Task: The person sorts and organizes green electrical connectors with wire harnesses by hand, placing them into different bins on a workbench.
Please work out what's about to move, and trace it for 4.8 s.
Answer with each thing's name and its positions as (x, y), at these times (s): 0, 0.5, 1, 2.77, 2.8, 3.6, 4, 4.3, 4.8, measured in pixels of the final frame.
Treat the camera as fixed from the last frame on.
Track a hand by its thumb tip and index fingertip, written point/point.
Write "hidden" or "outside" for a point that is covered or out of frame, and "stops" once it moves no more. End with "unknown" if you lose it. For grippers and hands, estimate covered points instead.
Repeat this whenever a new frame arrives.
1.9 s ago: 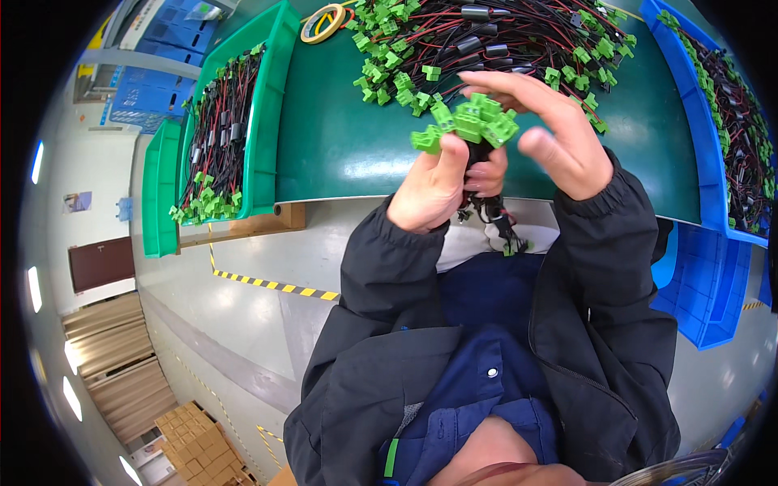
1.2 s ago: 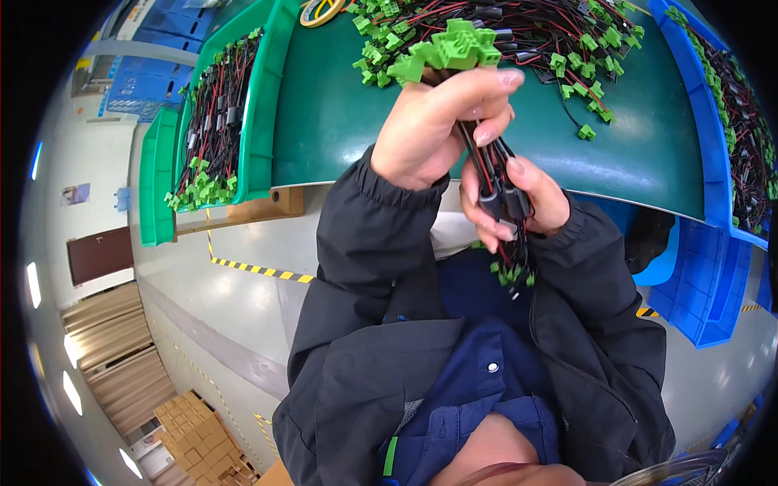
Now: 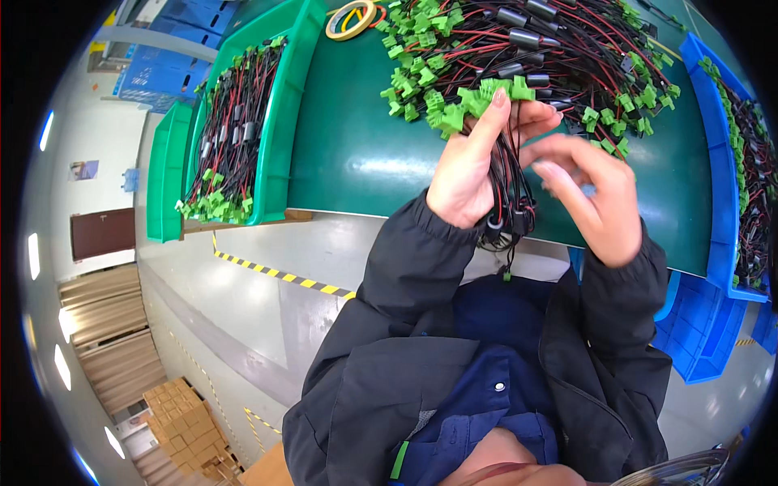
bundle of red and black wire harnesses with green connectors: (508, 188) (510, 185) (511, 187) (509, 197) (509, 198) (507, 204) (509, 205) (513, 202) (508, 209)
left hand: (494, 92)/(537, 109) (503, 107)/(528, 103) (489, 109)/(523, 104) (491, 111)/(515, 99) (494, 112)/(516, 100) (479, 108)/(516, 106) (481, 110)/(508, 116) (483, 109)/(509, 103) (480, 118)/(499, 103)
right hand: (535, 183)/(541, 166) (521, 140)/(529, 154) (519, 144)/(519, 139) (518, 155)/(514, 157) (517, 154)/(513, 155) (510, 153)/(521, 156) (520, 150)/(515, 161) (515, 154)/(504, 153) (504, 158)/(512, 140)

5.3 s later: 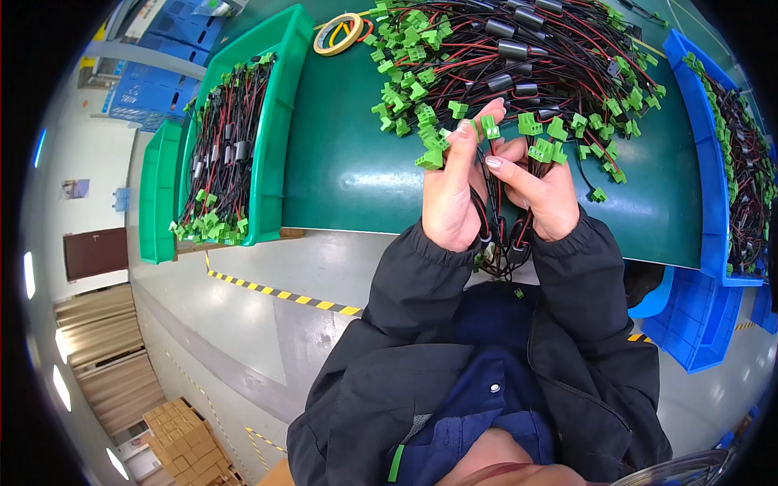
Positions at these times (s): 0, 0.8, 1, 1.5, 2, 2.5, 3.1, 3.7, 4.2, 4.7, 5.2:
bundle of red and black wire harnesses with green connectors: (502, 219) (508, 218) (514, 219) (511, 220) (509, 218) (503, 216) (504, 219) (500, 217) (512, 231) (522, 226) (520, 227)
left hand: (454, 121)/(496, 109) (470, 127)/(498, 113) (470, 132)/(480, 120) (466, 132)/(481, 124) (444, 118)/(491, 106) (470, 135)/(485, 126) (473, 157)/(479, 133) (453, 142)/(484, 142) (460, 150)/(475, 128) outside outside
right hand: (494, 164)/(498, 167) (506, 156)/(491, 164) (512, 153)/(494, 165) (505, 172)/(493, 178) (482, 177)/(485, 165) (487, 165)/(488, 142) (486, 174)/(484, 172) (494, 180)/(472, 192) (491, 199)/(507, 187) (507, 186)/(520, 180) (506, 190)/(518, 183)

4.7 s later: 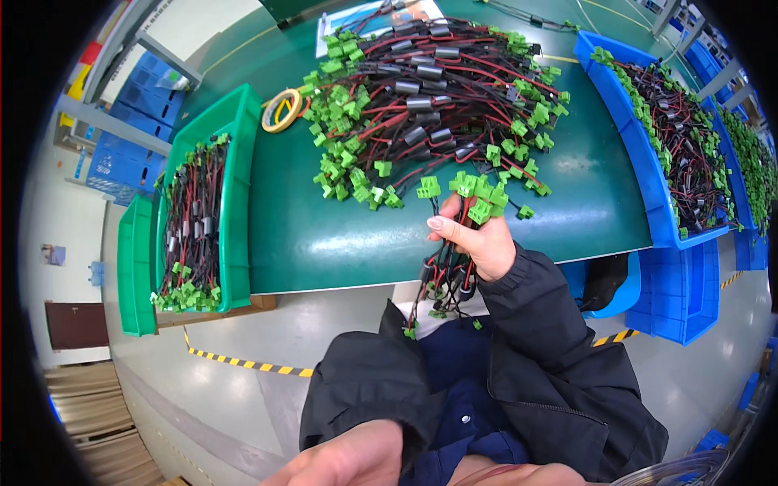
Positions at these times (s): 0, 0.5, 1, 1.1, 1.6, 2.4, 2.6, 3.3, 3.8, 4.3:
bundle of red and black wire harnesses with green connectors: (455, 255) (453, 257) (459, 265) (468, 269) (425, 279) (416, 287) (426, 296) (435, 284) (449, 275) (435, 270)
left hand: outside outside outside (306, 463)/(288, 454) (432, 247)/(443, 250) (382, 243)/(419, 284) (382, 230)/(412, 267) (397, 235)/(416, 253) (403, 226)/(421, 225) (379, 222)/(402, 207)
right hand: (433, 224)/(446, 216) (433, 228)/(445, 219) (442, 247)/(432, 239) (443, 264)/(437, 250) (469, 296)/(450, 226) (478, 306)/(450, 293) (465, 323)/(438, 277) (465, 307)/(449, 239) (498, 249)/(439, 276) (486, 283)/(443, 261)

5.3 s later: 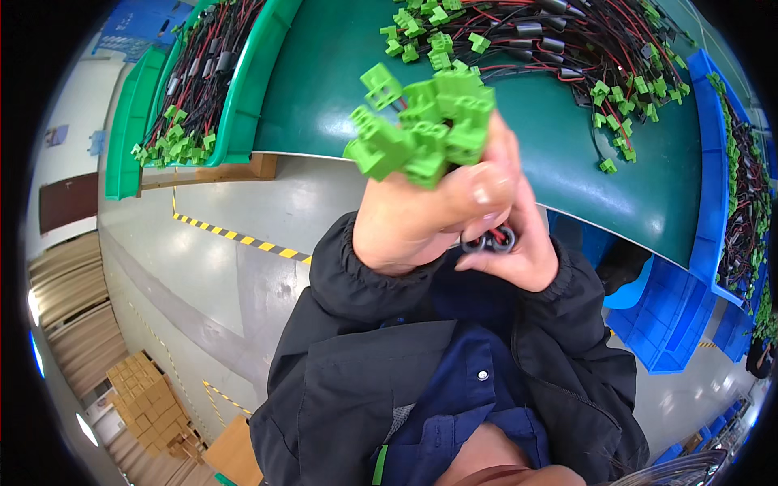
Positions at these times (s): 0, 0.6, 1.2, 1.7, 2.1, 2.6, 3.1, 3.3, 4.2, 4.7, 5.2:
bundle of red and black wire harnesses with green connectors: (468, 182) (543, 302) (490, 169) (511, 186) (516, 184) (503, 177) (507, 185) (513, 195) (521, 188) (507, 195) (482, 197)
left hand: (485, 180)/(483, 180) (428, 361)/(471, 296) (467, 101)/(494, 126) (479, 54)/(519, 74) (477, 51)/(531, 55) (502, 64)/(542, 101) (501, 73)/(545, 107) (494, 61)/(551, 71) (478, 54)/(534, 54) (472, 45)/(526, 51) (449, 16)/(495, 25)
right hand: (462, 264)/(479, 189) (571, 332)/(566, 307) (499, 220)/(493, 159) (535, 253)/(489, 185) (513, 255)/(519, 167) (537, 211)/(517, 184) (521, 234)/(529, 188) (554, 248)/(531, 187) (516, 272)/(502, 186) (565, 217)/(471, 209) (500, 281)/(511, 155)

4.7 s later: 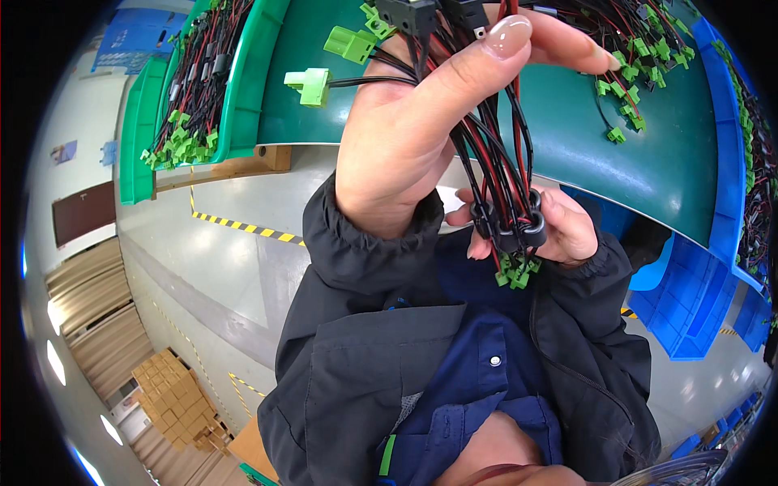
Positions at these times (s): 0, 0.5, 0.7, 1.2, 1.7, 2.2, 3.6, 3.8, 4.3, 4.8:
bundle of red and black wire harnesses with green connectors: (498, 164) (465, 165) (469, 145) (497, 113) (513, 95) (509, 91) (515, 113) (515, 117) stops
left hand: (433, 8)/(491, 5) outside outside outside outside outside/(518, 1) outside/(521, 5) outside/(529, 7) (501, 22)/(517, 17) (453, 11)/(511, 15)
right hand: (568, 186)/(470, 184) (501, 258)/(505, 123) (486, 256)/(513, 132) (497, 203)/(519, 111) (521, 37)/(514, 36) (510, 45)/(519, 57) (526, 59)/(527, 59) (510, 68)/(513, 65) (515, 65)/(526, 65) (514, 55)/(513, 55)

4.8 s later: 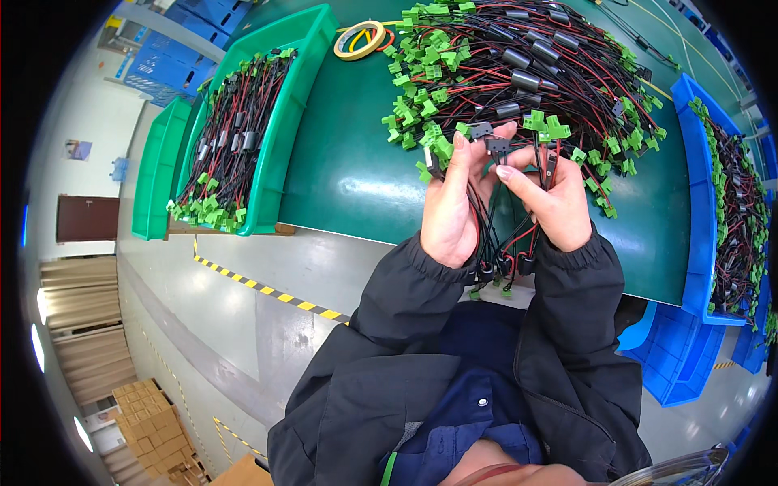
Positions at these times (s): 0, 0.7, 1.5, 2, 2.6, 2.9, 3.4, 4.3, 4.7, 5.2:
left hand: (457, 135)/(504, 131) (488, 146)/(499, 139) (496, 160)/(502, 140) (489, 155)/(495, 145) (493, 158)/(494, 141) (495, 156)/(495, 142) (490, 160)/(490, 149) (463, 152)/(469, 143) (474, 150)/(492, 134) (420, 154)/(446, 143)
right hand: (503, 173)/(503, 171) (503, 187)/(513, 170) (521, 194)/(507, 189) (525, 198)/(504, 214) (521, 192)/(520, 203) (506, 200)/(516, 208) (507, 209)/(513, 212) (513, 205)/(515, 203) (500, 195)/(500, 181) (531, 172)/(540, 166)

